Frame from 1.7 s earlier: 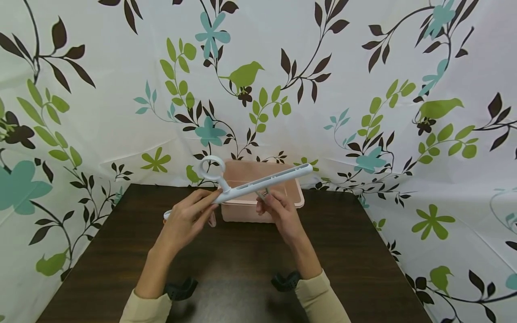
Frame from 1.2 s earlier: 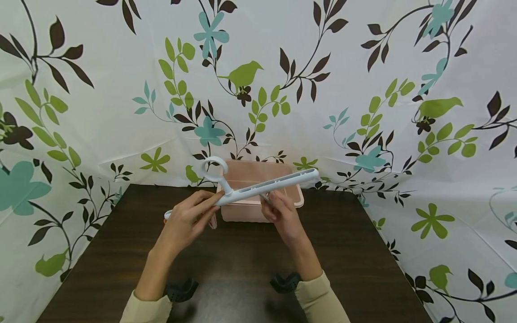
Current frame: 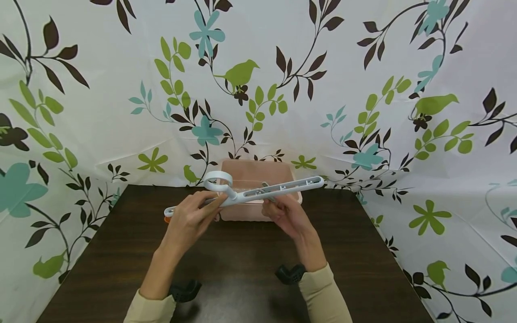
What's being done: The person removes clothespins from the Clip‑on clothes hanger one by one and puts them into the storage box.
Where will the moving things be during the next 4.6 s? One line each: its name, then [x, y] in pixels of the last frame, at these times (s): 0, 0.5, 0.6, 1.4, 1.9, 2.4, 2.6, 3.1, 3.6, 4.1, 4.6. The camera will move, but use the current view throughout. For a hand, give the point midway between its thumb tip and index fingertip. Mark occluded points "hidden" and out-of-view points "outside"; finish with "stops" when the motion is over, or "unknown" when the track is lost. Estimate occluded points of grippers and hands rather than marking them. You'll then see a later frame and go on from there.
light blue clip-on hanger: [237, 197] [231, 194] [230, 194] [230, 194] [231, 195] [231, 194] [232, 195] [235, 198] [243, 201] [246, 199] [260, 199]
gray clothespin: [267, 193] [271, 193] [268, 192] [262, 175] [257, 177] [261, 181] [262, 182] [263, 186] [264, 190] [265, 194] [265, 194]
orange clothespin: [166, 220] [164, 221] [164, 221] [163, 222] [163, 223] [163, 222] [163, 222] [166, 223] [173, 220] [174, 212] [188, 200]
left hand: [220, 205] [217, 201] [216, 201] [216, 202] [217, 202] [217, 202] [218, 203] [222, 205] [229, 206] [231, 205] [246, 201]
right hand: [267, 199] [269, 197] [271, 196] [264, 180] [258, 178] [257, 176] [258, 176] [276, 170] [325, 169] [299, 198] [292, 209]

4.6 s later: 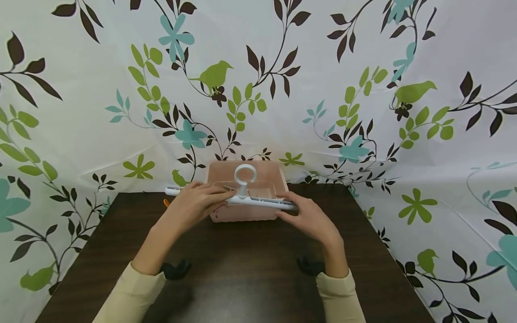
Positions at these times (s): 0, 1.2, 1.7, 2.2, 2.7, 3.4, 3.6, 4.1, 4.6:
light blue clip-on hanger: [241, 199] [252, 190] [258, 189] [261, 188] [264, 186] [263, 187] [263, 188] [264, 189] [266, 192]
orange clothespin: [167, 204] [184, 182] [195, 181] [195, 175] [200, 172] [199, 171] [199, 172] stops
pink clothespin: hidden [226, 199] [233, 196] [235, 193] [238, 193] [237, 194] [237, 195] [239, 197] [241, 200]
left hand: [227, 202] [240, 189] [211, 176] [183, 166] [201, 175] stops
right hand: [274, 207] [269, 205] [275, 204] [279, 204] [282, 204] [281, 206] [281, 206] [284, 207] [285, 209]

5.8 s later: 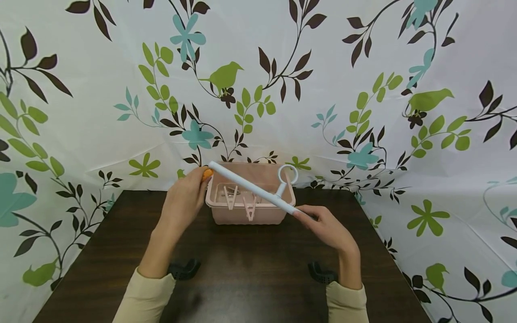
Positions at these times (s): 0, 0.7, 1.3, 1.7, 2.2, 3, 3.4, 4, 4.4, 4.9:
light blue clip-on hanger: [272, 198] [280, 192] [284, 191] [284, 190] [285, 189] [291, 187] stops
orange clothespin: [207, 173] [205, 170] [221, 172] [228, 178] [234, 184] [239, 188] [240, 188] hidden hidden hidden
pale pinkish-white clothespin: [230, 197] [237, 188] [242, 184] [241, 184] [242, 184] [249, 175] stops
pink clothespin: [250, 208] [257, 200] [260, 197] [260, 196] [262, 196] [268, 186] stops
left hand: [204, 176] [202, 171] [222, 171] [231, 179] [233, 188] [236, 194] [238, 193] [242, 189] [240, 172] [242, 162]
right hand: [292, 218] [298, 211] [301, 208] [302, 208] [304, 208] [309, 205] stops

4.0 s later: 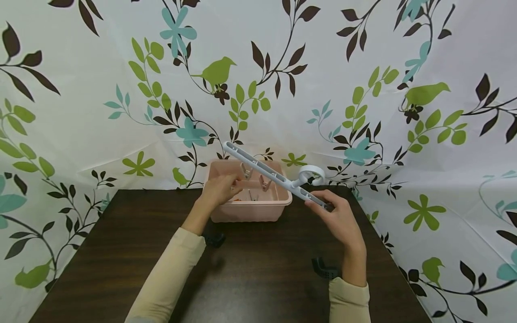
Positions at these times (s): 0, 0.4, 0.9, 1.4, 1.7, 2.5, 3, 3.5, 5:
left hand: [238, 187] [235, 170] [236, 160] [249, 178] [248, 179] [247, 180] [247, 178] [246, 177] [240, 176]

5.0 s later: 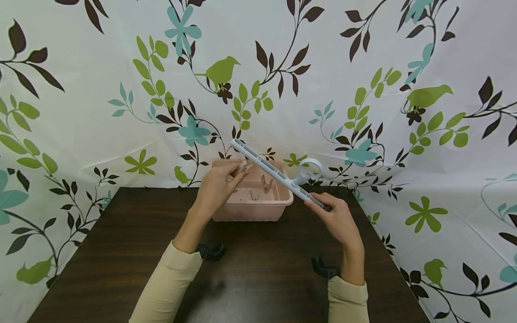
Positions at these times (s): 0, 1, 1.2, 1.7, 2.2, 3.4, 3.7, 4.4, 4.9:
pale pinkish-white clothespin: [244, 167] [243, 168] [241, 168] [242, 163] [246, 165] [247, 175] [243, 181] hidden hidden
left hand: [242, 175] [242, 168] [241, 167] [239, 165] [239, 166] [245, 178] [243, 177] [258, 168] [267, 173]

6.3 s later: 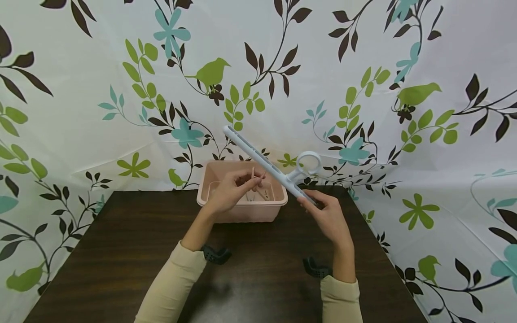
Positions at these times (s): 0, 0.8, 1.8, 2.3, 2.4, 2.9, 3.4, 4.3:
pink clothespin: [258, 177] [256, 174] [254, 174] [253, 175] [253, 175] [252, 178] [253, 180] [245, 176]
left hand: [259, 180] [259, 178] [253, 179] [252, 180] [251, 180] [252, 181] [251, 179] [244, 179]

